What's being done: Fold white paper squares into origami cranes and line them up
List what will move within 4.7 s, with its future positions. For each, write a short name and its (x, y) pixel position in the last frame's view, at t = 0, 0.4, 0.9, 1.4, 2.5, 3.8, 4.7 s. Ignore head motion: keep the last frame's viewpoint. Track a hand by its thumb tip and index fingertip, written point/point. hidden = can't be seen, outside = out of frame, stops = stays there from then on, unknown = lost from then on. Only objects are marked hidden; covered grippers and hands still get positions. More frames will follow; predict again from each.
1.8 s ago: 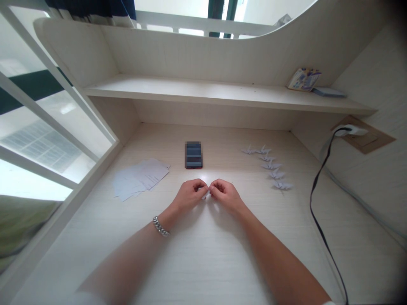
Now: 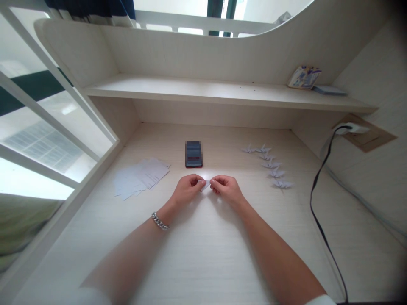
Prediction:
left hand: (206, 182)/(205, 185) (206, 185)/(205, 188) (206, 187)/(207, 190) (201, 184)/(200, 187) (206, 183)/(206, 186) (208, 187)/(206, 177) (203, 179)/(205, 186)
right hand: (211, 181)/(210, 185) (211, 187)/(210, 189) (213, 189)/(209, 190) (217, 185)/(216, 185) (209, 186)/(209, 188) (211, 183)/(209, 175) (213, 178)/(210, 183)

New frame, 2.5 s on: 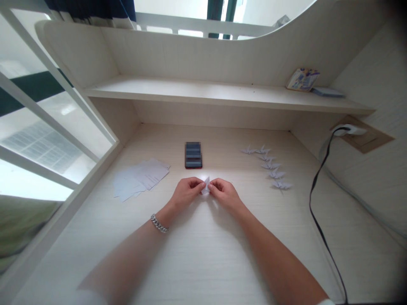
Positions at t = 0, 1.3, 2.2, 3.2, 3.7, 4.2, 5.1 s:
left hand: (206, 184)/(206, 187) (208, 188)/(206, 178) (203, 180)/(205, 187) (205, 181)/(207, 184) (203, 181)/(206, 178) (202, 178)/(204, 179) (200, 176)/(202, 176)
right hand: (209, 186)/(208, 189) (211, 184)/(209, 176) (213, 179)/(210, 184) (213, 182)/(209, 184) (212, 184)/(206, 182) (212, 184)/(207, 183) (206, 193)/(199, 191)

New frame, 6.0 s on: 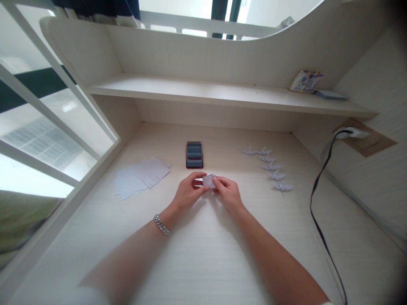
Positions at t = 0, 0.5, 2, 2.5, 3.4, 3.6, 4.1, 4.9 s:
left hand: (209, 186)/(207, 175) (202, 181)/(204, 176) (206, 184)/(205, 177) (210, 190)/(210, 176) (204, 187)/(206, 177) (204, 183)/(204, 176) (205, 182)/(204, 177) (207, 184)/(208, 179)
right hand: (214, 179)/(210, 180) (209, 185)/(211, 190) (211, 184)/(211, 179) (214, 182)/(212, 182) (209, 187)/(205, 183) (207, 186)/(205, 180) (203, 192)/(206, 184) (207, 185)/(204, 180)

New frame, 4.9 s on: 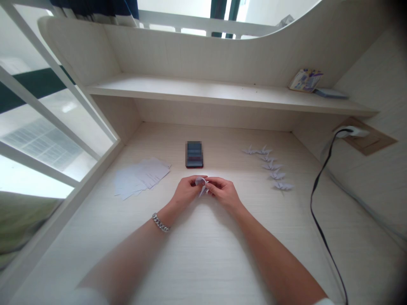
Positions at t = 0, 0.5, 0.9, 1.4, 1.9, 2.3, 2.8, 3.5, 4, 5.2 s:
left hand: (207, 184)/(208, 179) (210, 189)/(209, 178) (210, 189)/(209, 178) (207, 188)/(209, 180) (207, 188)/(210, 185) (206, 193)/(209, 196) (206, 195)/(207, 198) (206, 186)/(208, 178) stops

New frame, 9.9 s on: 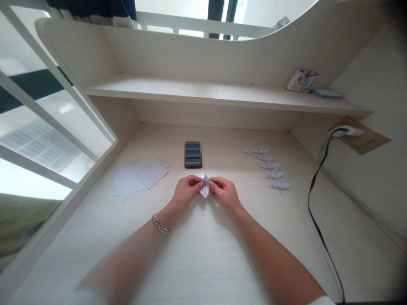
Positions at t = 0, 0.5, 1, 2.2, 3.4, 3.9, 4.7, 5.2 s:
partly folded white origami paper: (205, 186) (206, 187) (206, 187) (207, 195) stops
left hand: (206, 183)/(206, 183) (207, 184)/(206, 184) (207, 184)/(207, 183) (209, 194)/(208, 197) stops

